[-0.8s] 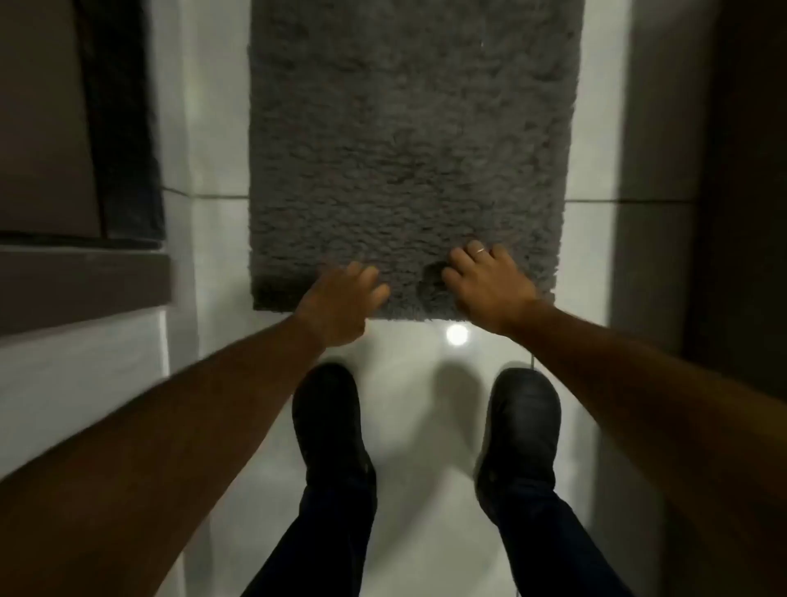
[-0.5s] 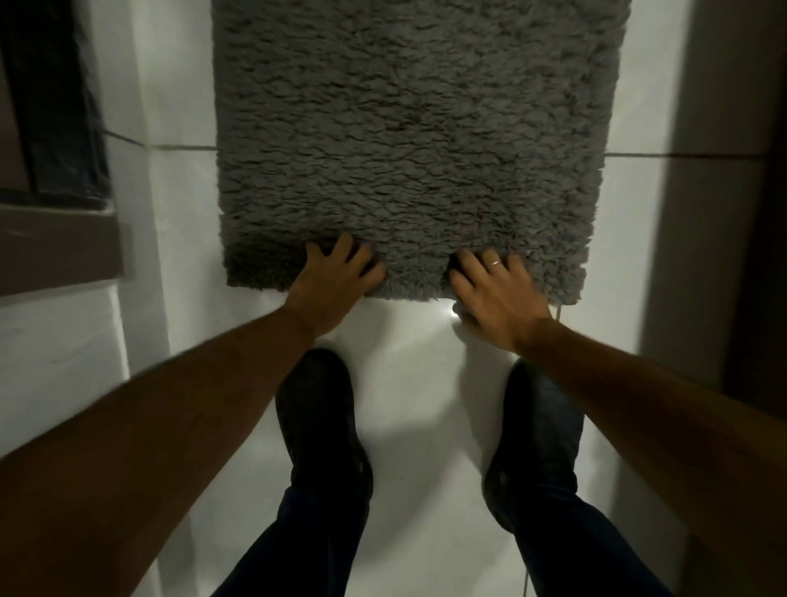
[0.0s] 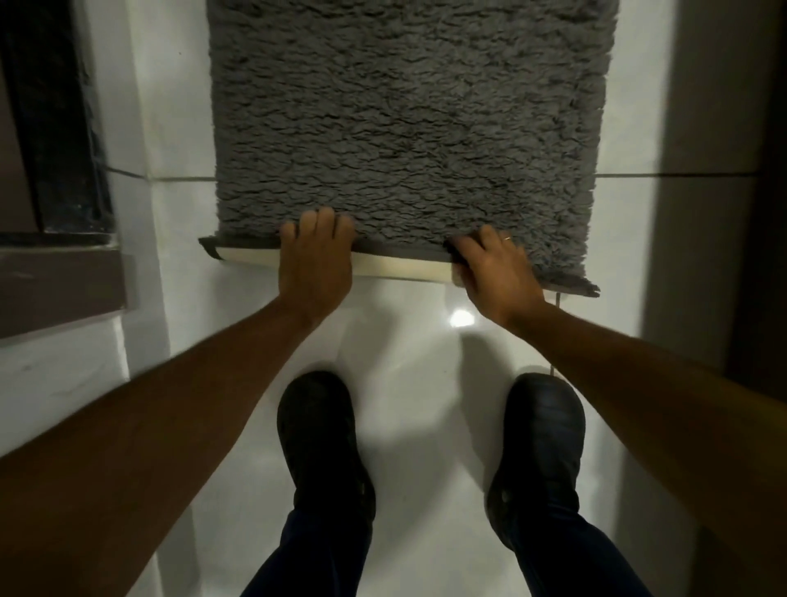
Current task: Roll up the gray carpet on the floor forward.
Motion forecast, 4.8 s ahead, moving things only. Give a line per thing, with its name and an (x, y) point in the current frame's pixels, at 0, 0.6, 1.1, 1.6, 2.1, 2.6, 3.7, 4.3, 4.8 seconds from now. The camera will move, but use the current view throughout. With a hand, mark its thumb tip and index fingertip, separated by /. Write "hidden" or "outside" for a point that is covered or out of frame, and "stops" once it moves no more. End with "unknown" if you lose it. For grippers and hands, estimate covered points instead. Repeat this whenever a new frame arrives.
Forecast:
gray shaggy carpet with cream backing: (408, 138) (409, 133) (404, 103) (408, 109) (409, 88) (411, 82) (406, 96) (404, 196) (405, 163)
left hand: (333, 254)/(337, 237) (329, 265)/(332, 231) (342, 251)/(340, 234) (331, 261)/(326, 211) (322, 186)/(318, 162) (324, 192)/(320, 146) (336, 231)/(314, 135) (348, 333)/(340, 275) (352, 282)/(326, 181)
right hand: (463, 265)/(458, 244) (484, 271)/(472, 240) (486, 261)/(479, 238) (501, 270)/(508, 232) (501, 206)/(506, 177) (493, 190)/(507, 166) (473, 223)/(510, 133) (470, 350)/(507, 262) (460, 245)/(491, 151)

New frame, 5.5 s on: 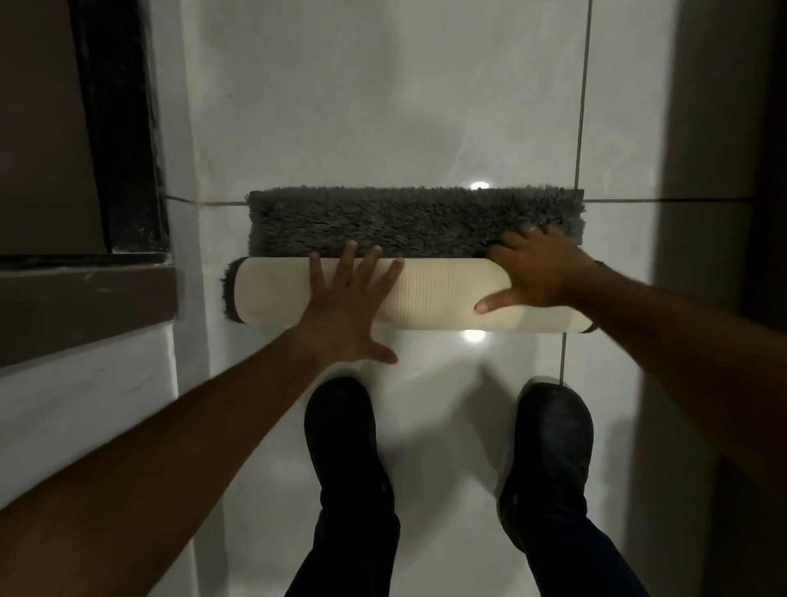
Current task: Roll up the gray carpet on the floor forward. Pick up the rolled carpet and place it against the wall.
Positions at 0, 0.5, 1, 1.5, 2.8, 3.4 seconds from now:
gray shaggy carpet with cream backing: (416, 268) (423, 238) (417, 261) (440, 217) hidden hidden
left hand: (396, 355)/(393, 253) (424, 219)/(396, 175) (397, 294)/(389, 232) (346, 16)/outside unknown
right hand: (477, 309)/(486, 253) (457, 240)/(477, 184) (420, 300)/(429, 203) (445, 254)/(463, 196) unknown

